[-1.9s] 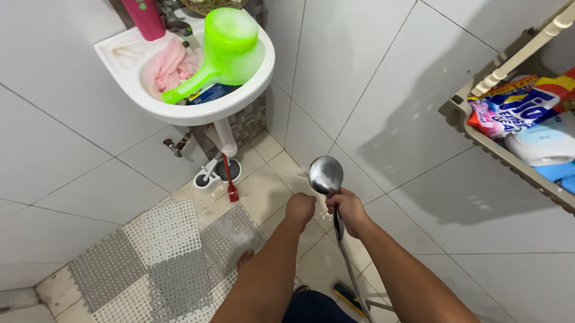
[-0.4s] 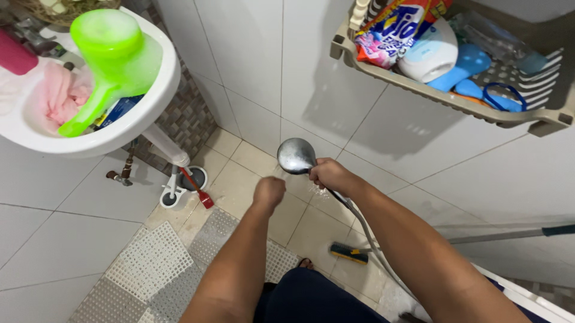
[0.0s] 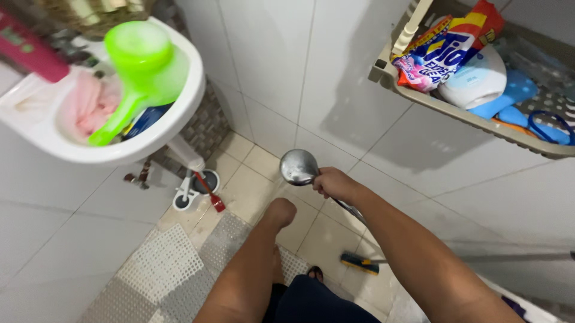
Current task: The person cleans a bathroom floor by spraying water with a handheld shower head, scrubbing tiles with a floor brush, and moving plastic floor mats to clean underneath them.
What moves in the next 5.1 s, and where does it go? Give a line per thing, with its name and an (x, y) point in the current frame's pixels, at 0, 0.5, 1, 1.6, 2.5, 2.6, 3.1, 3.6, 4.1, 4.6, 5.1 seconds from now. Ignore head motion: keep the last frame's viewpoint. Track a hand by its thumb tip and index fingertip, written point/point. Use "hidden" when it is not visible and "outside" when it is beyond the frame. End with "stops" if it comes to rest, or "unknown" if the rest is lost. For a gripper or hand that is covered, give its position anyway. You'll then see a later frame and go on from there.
chrome handheld shower head: (300, 169) (300, 157) (293, 148) (263, 134) (253, 128) (253, 128) (245, 127) (262, 129) (279, 132) (316, 139) (330, 172)
left hand: (288, 212)/(286, 213) (292, 177)/(289, 180) (290, 164)/(289, 162) (262, 145)/(254, 140) (253, 145)/(247, 142) (253, 146)/(248, 144) (247, 144)/(246, 150) (260, 152)/(258, 155) (276, 151)/(279, 154) (301, 155)/(303, 158) (319, 191)/(320, 189)
right hand: (315, 186)/(316, 187) (313, 170)/(316, 174) (303, 166)/(304, 164) (276, 151)/(283, 151) (262, 145)/(268, 149) (262, 145)/(269, 149) (255, 146)/(263, 147) (270, 149)/(274, 145) (284, 150)/(288, 149) (319, 156)/(321, 154) (335, 192)/(339, 192)

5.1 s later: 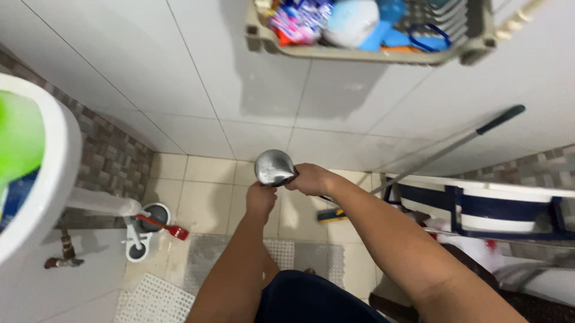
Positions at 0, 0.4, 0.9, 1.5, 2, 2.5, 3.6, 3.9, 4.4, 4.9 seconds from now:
chrome handheld shower head: (275, 169) (282, 199) (225, 228) (190, 235) (197, 240) (208, 249) (189, 202) (196, 178) (212, 161) (217, 147)
left hand: (274, 189)/(275, 187) (282, 215)/(284, 214) (236, 239)/(240, 238) (194, 262)/(196, 265) (204, 267)/(205, 268) (196, 230)/(209, 224) (155, 185)/(157, 192) (174, 162)/(181, 170) (211, 131)/(214, 143) (208, 122)/(209, 140)
right hand: (286, 186)/(291, 184) (296, 219)/(295, 213) (238, 248)/(237, 243) (203, 254)/(203, 252) (208, 259)/(218, 250) (221, 271)/(237, 266) (187, 223)/(197, 231) (192, 199)/(204, 204) (212, 181)/(223, 184) (218, 171)/(228, 174)

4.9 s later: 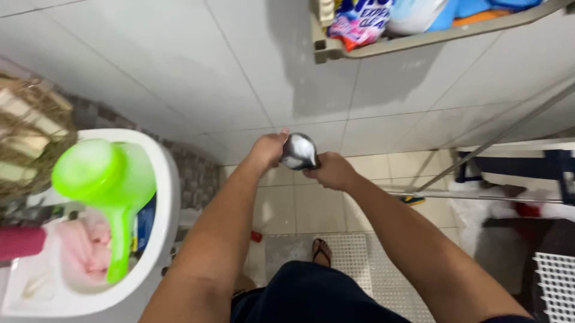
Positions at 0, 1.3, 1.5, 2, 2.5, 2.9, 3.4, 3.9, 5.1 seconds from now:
chrome handheld shower head: (299, 152) (290, 140) (286, 143) (281, 148) (269, 169) (285, 195) (290, 188) (286, 193) (292, 177)
red long-handled brush: (255, 236) (255, 236) (255, 236) (255, 236) (255, 236) (255, 236) (244, 193) (241, 194) (253, 164)
left hand: (285, 129)/(286, 146) (248, 140)/(248, 153) (255, 138)/(255, 151) (253, 150)/(258, 163) (274, 176)/(268, 167) (281, 192)/(288, 191) (250, 205)/(233, 210) (256, 211)/(253, 215) (278, 187)/(283, 188)
right hand: (304, 173)/(311, 175) (298, 162)/(303, 163) (296, 164)/(301, 163) (292, 171)/(298, 171) (278, 187)/(285, 185) (293, 208)/(299, 208) (296, 197)/(301, 198) (292, 201)/(301, 203) (298, 191)/(302, 190)

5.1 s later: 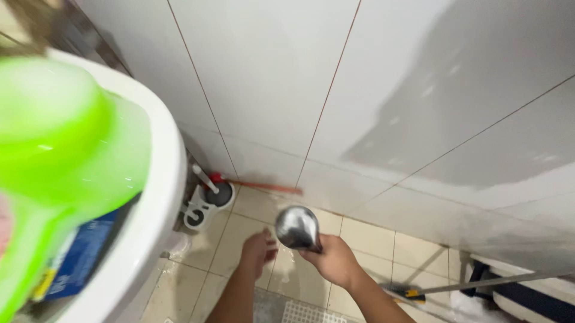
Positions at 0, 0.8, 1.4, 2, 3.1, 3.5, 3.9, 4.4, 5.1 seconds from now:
chrome handheld shower head: (298, 228) (360, 246) (318, 223) (296, 204) (296, 189) (283, 174) (289, 185) (297, 194) (347, 203)
red long-handled brush: (256, 186) (256, 186) (256, 186) (256, 186) (264, 180) (248, 167) (236, 169) (219, 170) (219, 170)
left hand: (266, 227)/(271, 230) (327, 279)/(327, 278) (286, 199)/(291, 203) (270, 188)/(272, 195) (271, 187)/(272, 182) (238, 148)/(232, 144) (218, 148)/(210, 149) (255, 180)/(252, 179) (315, 180)/(320, 182)
right hand: (301, 252)/(306, 252) (363, 281)/(367, 283) (322, 251)/(332, 253) (298, 222)/(300, 218) (299, 202)/(304, 203) (287, 187)/(294, 188) (292, 197)/(301, 200) (298, 206)/(303, 206) (350, 232)/(361, 236)

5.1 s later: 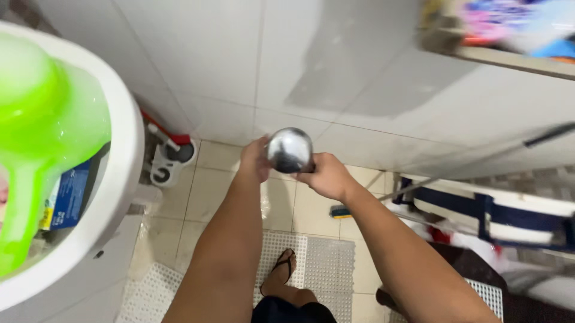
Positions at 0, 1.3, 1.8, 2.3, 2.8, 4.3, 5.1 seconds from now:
chrome handheld shower head: (290, 152) (329, 168) (332, 178) (375, 167) (380, 165) (354, 165) (368, 183)
left hand: (267, 137)/(272, 138) (344, 187)/(347, 190) (347, 197)/(341, 201) (395, 181)/(384, 182) (399, 181)/(388, 182) (380, 177)/(376, 179) (323, 169)/(329, 167)
right hand: (296, 177)/(307, 180) (334, 198)/(344, 185) outside outside outside (371, 169)/(355, 176) (378, 214)/(386, 219)

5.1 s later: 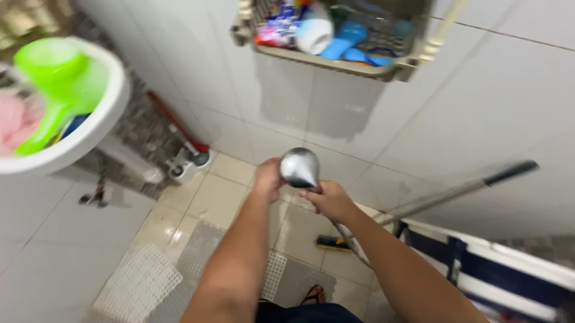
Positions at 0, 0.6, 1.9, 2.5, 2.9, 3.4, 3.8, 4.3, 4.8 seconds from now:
chrome handheld shower head: (300, 169) (269, 184) (356, 181) (393, 181) (414, 198) (452, 230) (516, 286) outside outside
left hand: (281, 159)/(289, 159) (266, 205)/(266, 202) (358, 192)/(355, 201) (393, 188)/(384, 199) (406, 201)/(402, 208) (441, 235)/(431, 241) (494, 285)/(480, 288) (546, 322)/(511, 313) outside
right hand: (302, 195)/(312, 203) (270, 205)/(277, 215) (353, 202)/(352, 211) (382, 198)/(377, 203) (397, 208)/(397, 209) (433, 239)/(435, 243) (489, 277)/(492, 283) outside/(550, 320) outside

